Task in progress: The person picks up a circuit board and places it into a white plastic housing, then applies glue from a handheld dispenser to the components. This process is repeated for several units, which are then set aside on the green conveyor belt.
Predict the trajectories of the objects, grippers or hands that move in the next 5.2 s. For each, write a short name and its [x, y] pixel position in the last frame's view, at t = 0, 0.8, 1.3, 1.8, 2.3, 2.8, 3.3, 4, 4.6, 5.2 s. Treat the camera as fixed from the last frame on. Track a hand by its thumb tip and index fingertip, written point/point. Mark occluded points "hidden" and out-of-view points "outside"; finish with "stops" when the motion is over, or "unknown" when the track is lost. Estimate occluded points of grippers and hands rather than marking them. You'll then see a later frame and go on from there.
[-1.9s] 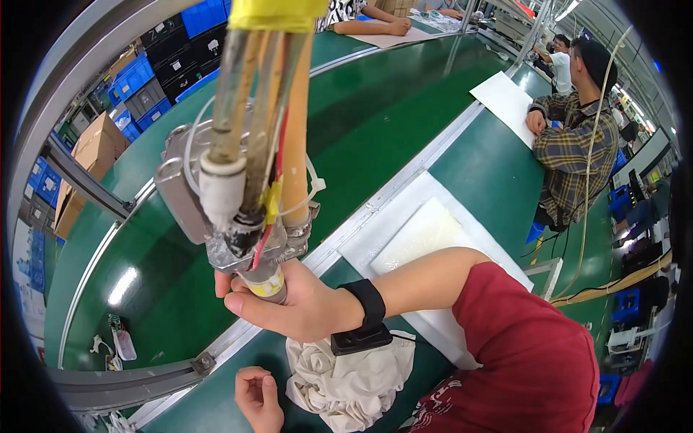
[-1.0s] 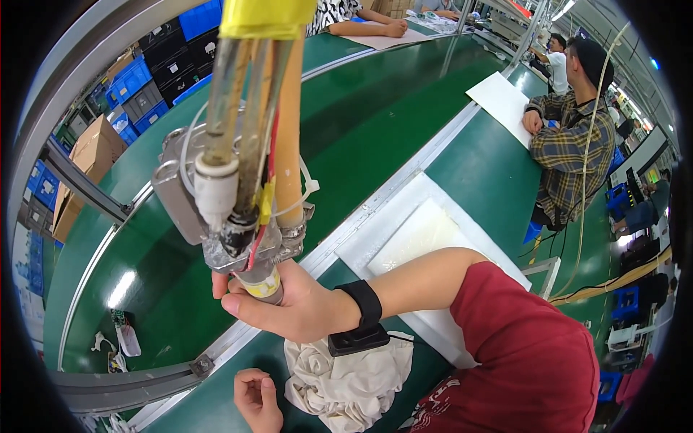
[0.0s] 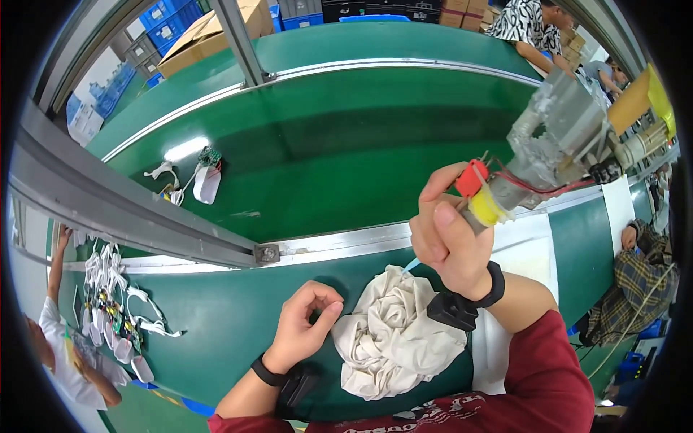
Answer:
glue dispenser with red switch and blue nozzle: [493, 201] [488, 197] [472, 202] [468, 204] [473, 200] [499, 179] [510, 172] [491, 197] [490, 194] [483, 200]
circuit board with white housing and cable: [210, 159] [210, 159] [210, 159] [216, 117] [222, 87] [353, 230] [404, 264] [398, 268] [387, 273] [351, 226]
left hand: [338, 306]/[336, 302] [338, 301]/[336, 297] [300, 163]/[294, 155] [248, 138]/[225, 141] [223, 91]/[244, 82] [327, 220]/[346, 217] [397, 286]/[402, 266] [400, 293]/[405, 271] [392, 296]/[399, 273] [342, 215]/[355, 187]
right hand: [442, 206]/[431, 192] [438, 199]/[425, 184] [420, 207]/[408, 194] [425, 209]/[416, 195] [427, 206]/[416, 193] [450, 178]/[433, 168] [466, 163]/[439, 154] [439, 186]/[434, 179] [438, 173]/[413, 155] [429, 191]/[394, 171]

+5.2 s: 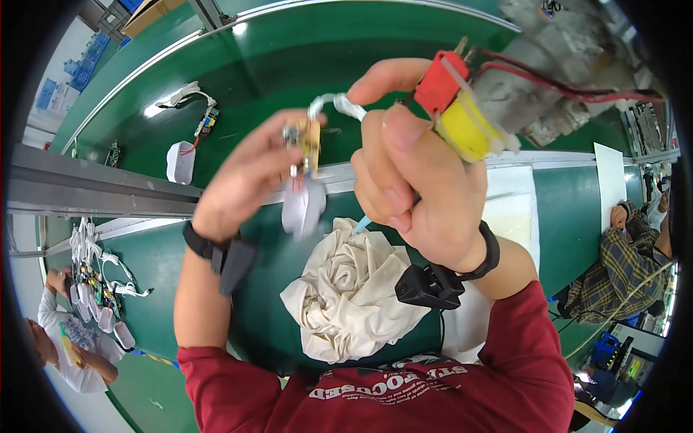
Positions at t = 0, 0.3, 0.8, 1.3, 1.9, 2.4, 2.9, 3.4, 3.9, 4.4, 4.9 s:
glue dispenser with red switch and blue nozzle: [474, 121] [464, 122] [468, 89] [472, 90] [470, 108] [477, 110] [493, 98] [473, 113] [459, 118] [466, 114] [475, 108]
circuit board with white housing and cable: [303, 147] [311, 54] [326, 73] [326, 73] [326, 73] [326, 73] [326, 73] [326, 73] [326, 73] [326, 73] hidden
circuit board with white housing and cable: [207, 120] [207, 120] [207, 120] [207, 120] [247, 105] [264, 114] [369, 212] [373, 213] [366, 213] [369, 211] [374, 213]
crumpled white cloth: [353, 292] [353, 292] [371, 306] [380, 321] stops
left hand: [308, 150]/[325, 121] [304, 55]/[301, 36] [349, 285]/[357, 275] [229, 204]/[260, 163] [260, 110]/[245, 104] [251, 102]/[270, 102] [372, 228]/[377, 199] [381, 240]/[389, 206] stops
right hand: [403, 101]/[361, 84] [379, 109]/[345, 94] [394, 77]/[361, 68] [404, 79]/[368, 70] [402, 97]/[370, 87] [413, 96]/[381, 87] [435, 81]/[403, 74] [417, 104]/[399, 102] [387, 95]/[370, 95] [389, 86]/[370, 85] [404, 78]/[383, 74]

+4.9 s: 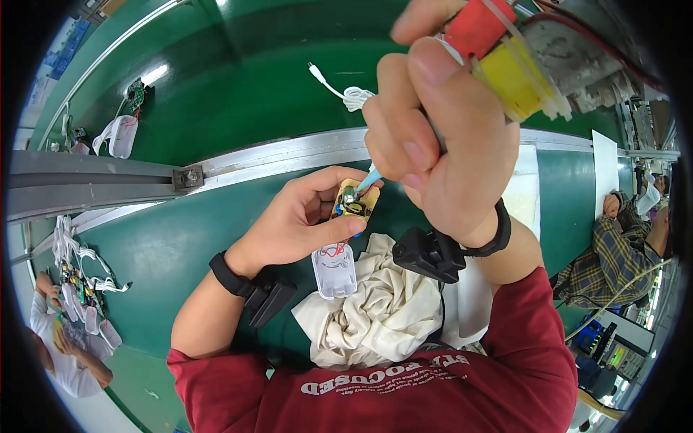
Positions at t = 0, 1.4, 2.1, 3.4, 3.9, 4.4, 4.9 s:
glue dispenser with red switch and blue nozzle: [520, 76] [462, 120] [482, 95] [480, 114] [492, 105] [530, 99] [455, 137]
circuit board with white housing and cable: [355, 204] outside stops
circuit board with white housing and cable: [135, 95] [132, 95] [194, 148] [289, 258] [290, 255] [289, 259] [186, 111]
left hand: [362, 225]/[374, 182] [164, 74]/[145, 65] [188, 125]/[214, 114] [337, 233]/[348, 192] [336, 237]/[346, 192] [328, 239]/[340, 192] [293, 99]/[297, 42]
right hand: [412, 13]/[375, 10] [338, 106]/[308, 65] [359, 70]/[322, 44] [351, 84]/[360, 89] [367, 70]/[374, 84] [387, 31]/[326, 4] [284, 119]/[254, 72]

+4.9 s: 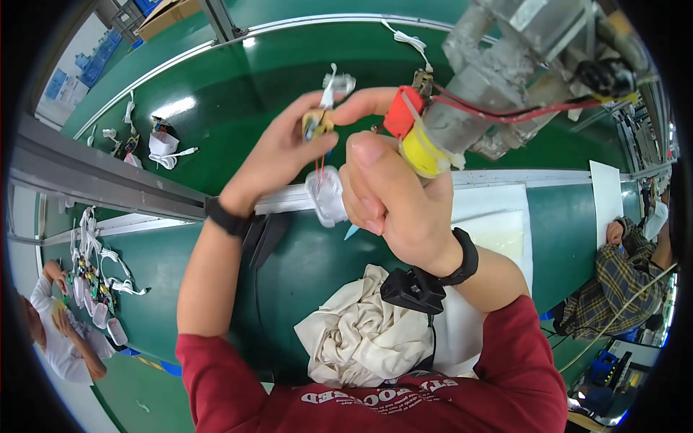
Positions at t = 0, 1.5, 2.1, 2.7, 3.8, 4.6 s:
glue dispenser with red switch and blue nozzle: [433, 145] [402, 164] [394, 167] [387, 165] [378, 135] [317, 165]
circuit board with white housing and cable: [317, 124] [358, 95] [358, 95] [358, 95] hidden hidden
circuit board with white housing and cable: [160, 127] [160, 127] [215, 116] [257, 148] [284, 256] [253, 267]
left hand: [336, 145]/[340, 103] [236, 134]/[215, 125] [228, 147]/[201, 138] [268, 155]/[252, 147] [314, 257]/[315, 225] [303, 273]/[319, 241]
right hand: [369, 134]/[346, 116] [332, 158]/[315, 142] [322, 159]/[309, 147] [312, 161]/[300, 149] [288, 132]/[278, 121] [250, 164]/[263, 151]

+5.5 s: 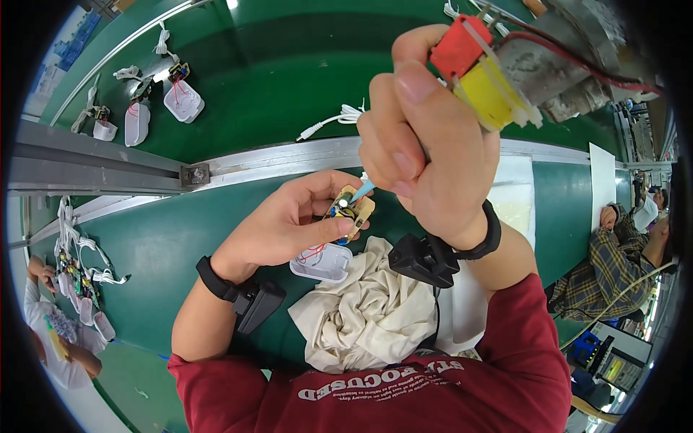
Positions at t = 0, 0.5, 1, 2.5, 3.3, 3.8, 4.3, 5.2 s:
glue dispenser with red switch and blue nozzle: [496, 93] [478, 99] [468, 99] [494, 115] [453, 99] [522, 54] [378, 62] [287, 48]
circuit board with white housing and cable: [351, 212] [343, 214] [330, 218] [340, 21] stops
circuit board with white housing and cable: [179, 71] [179, 71] [179, 71] [179, 71] [199, 58] [290, 247] [276, 238] [254, 240]
left hand: [353, 226]/[368, 190] [346, 230]/[365, 195] [342, 237]/[353, 198] [364, 47]/[365, 4] [214, 46]/[227, 48] [299, 252]/[312, 209] [293, 253]/[307, 203] [275, 255]/[289, 203]
right hand: [413, 58]/[408, 71] [391, 63]/[388, 77] [367, 73]/[374, 88] [325, 56]/[269, 26] [232, 57]/[228, 31] outside [221, 62]/[241, 47] [180, 68]/[197, 54]

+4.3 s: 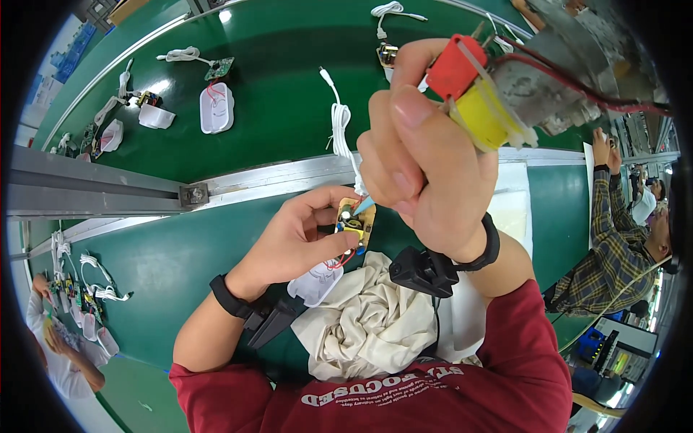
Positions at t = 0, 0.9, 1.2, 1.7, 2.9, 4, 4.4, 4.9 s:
glue dispenser with red switch and blue nozzle: [489, 113] [466, 101] [464, 98] [492, 103] [435, 82] [398, 99] [384, 91] [353, 78]
circuit board with white housing and cable: [354, 224] [336, 226] [331, 229] [320, 198] hidden hidden hidden hidden
circuit board with white housing and cable: [220, 69] [220, 69] [220, 69] [220, 69] [233, 167] [272, 262] [266, 269] [259, 276]
left hand: [357, 240]/[365, 199] [342, 243]/[351, 199] [338, 244]/[347, 201] [335, 204]/[342, 151] [226, 157]/[253, 148] [300, 266]/[311, 230] [296, 269]/[308, 233] [289, 274]/[301, 236]
right hand: [405, 88]/[398, 78] [374, 80]/[371, 72] [372, 76]/[349, 51] [385, 55]/[331, 22] [306, 50]/[288, 25] [235, 92]/[258, 86] [219, 89]/[249, 86] [160, 92]/[182, 40]

